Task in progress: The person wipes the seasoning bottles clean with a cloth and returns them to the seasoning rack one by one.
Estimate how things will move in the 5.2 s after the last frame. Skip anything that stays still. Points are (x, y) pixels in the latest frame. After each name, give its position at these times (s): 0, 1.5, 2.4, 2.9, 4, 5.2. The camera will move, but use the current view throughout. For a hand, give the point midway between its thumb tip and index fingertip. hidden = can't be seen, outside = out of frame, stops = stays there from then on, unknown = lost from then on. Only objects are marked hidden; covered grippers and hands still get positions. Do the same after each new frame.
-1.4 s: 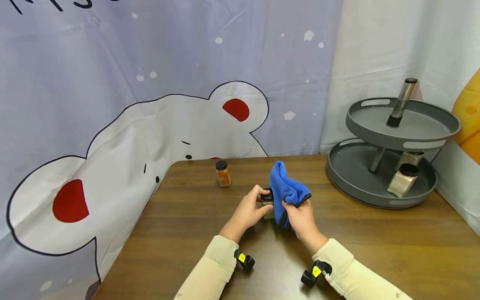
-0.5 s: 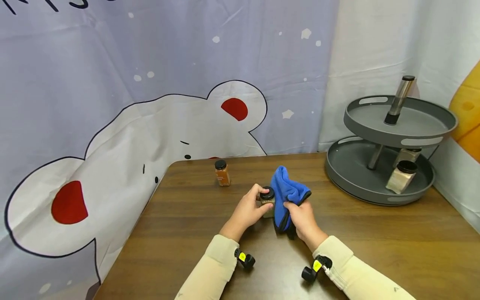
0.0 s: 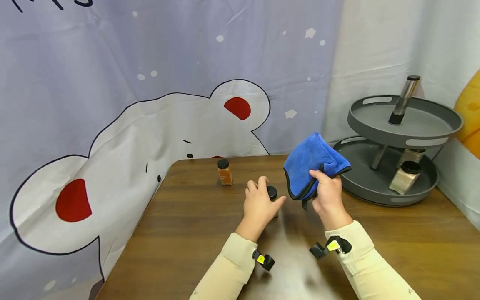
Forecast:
blue cloth with black trim: (313, 164) (292, 175) (284, 182) (285, 183) (285, 184) (308, 169)
right hand: (312, 166) (290, 176) (281, 181) (283, 185) (282, 187) (308, 171)

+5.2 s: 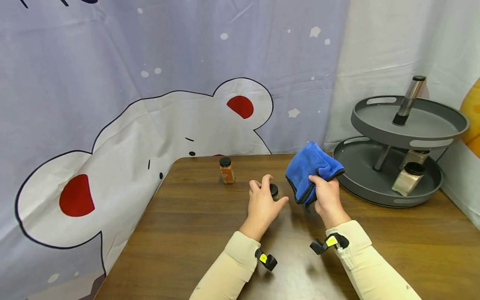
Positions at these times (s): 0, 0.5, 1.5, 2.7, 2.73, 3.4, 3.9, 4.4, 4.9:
blue cloth with black trim: (311, 169) (310, 170) (298, 173) (286, 185) (286, 187) (287, 188) (299, 178) (307, 171) (307, 171)
right hand: (310, 171) (310, 170) (298, 176) (284, 187) (284, 188) (284, 189) (297, 180) (308, 171) (307, 172)

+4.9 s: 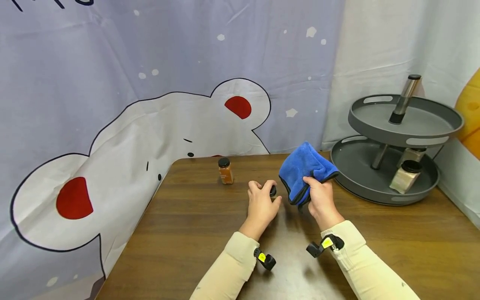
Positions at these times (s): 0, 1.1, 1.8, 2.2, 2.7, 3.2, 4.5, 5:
blue cloth with black trim: (305, 170) (295, 176) (287, 179) (286, 188) (300, 174) (306, 172) (295, 173) (296, 179)
black-capped bottle of beige seasoning: (273, 197) (271, 199) (270, 199) (270, 201) (272, 201) (271, 201) (263, 174) (273, 180)
left hand: (277, 190) (271, 194) (270, 195) (270, 195) (272, 197) (273, 199) (268, 172) (276, 181)
right hand: (305, 172) (295, 178) (285, 182) (285, 190) (300, 174) (308, 169) (292, 177) (293, 176)

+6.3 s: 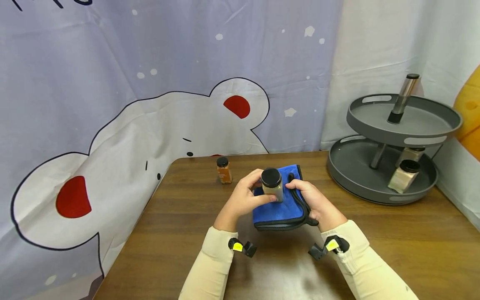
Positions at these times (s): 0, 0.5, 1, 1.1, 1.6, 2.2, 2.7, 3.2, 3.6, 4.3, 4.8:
blue cloth with black trim: (282, 202) (303, 167) (282, 180) (282, 182) (284, 179) (283, 177) (286, 180) (312, 185) (321, 184) (325, 221) (321, 223)
black-capped bottle of beige seasoning: (272, 185) (270, 188) (271, 202) (272, 203) (278, 200) (275, 194) (272, 201) (250, 179) (248, 177) (252, 176) (270, 181)
left hand: (275, 187) (271, 185) (274, 192) (275, 191) (283, 192) (281, 191) (277, 191) (252, 175) (249, 173) (253, 173) (271, 178)
right hand: (282, 186) (303, 163) (280, 185) (280, 186) (283, 183) (280, 178) (283, 179) (308, 176) (325, 184) (307, 238) (292, 176)

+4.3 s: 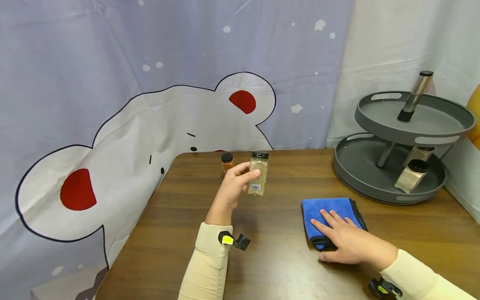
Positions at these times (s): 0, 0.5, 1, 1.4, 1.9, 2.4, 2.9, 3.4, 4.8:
black-capped bottle of beige seasoning: (258, 173) (277, 179) (283, 180) (286, 184) (301, 183) (339, 152) (354, 146) (355, 143) (352, 148)
left hand: (259, 169) (278, 176) (285, 179) (288, 184) (287, 185) (249, 190) (229, 194) (219, 195) (214, 187)
right hand: (312, 236) (299, 174) (289, 168) (289, 174) (303, 171) (343, 140) (366, 131) (362, 131) (351, 134)

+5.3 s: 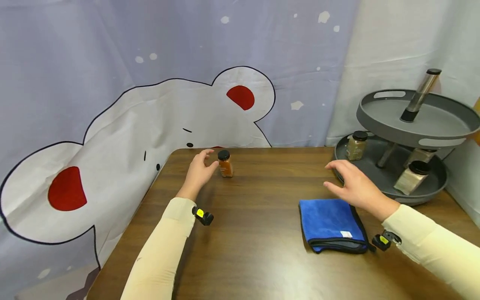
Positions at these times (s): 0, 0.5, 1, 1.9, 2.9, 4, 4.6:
blue cloth with black trim: (332, 225) (332, 225) (332, 225) (327, 222) (322, 211) (293, 198) (293, 195)
black-capped bottle of orange seasoning: (225, 163) (226, 163) (227, 165) (263, 198) (278, 209) stops
left hand: (217, 156) (229, 153) (230, 157) (267, 190) (283, 201) stops
right hand: (324, 175) (330, 205) (329, 210) (314, 226) (318, 215) (289, 188) (291, 188)

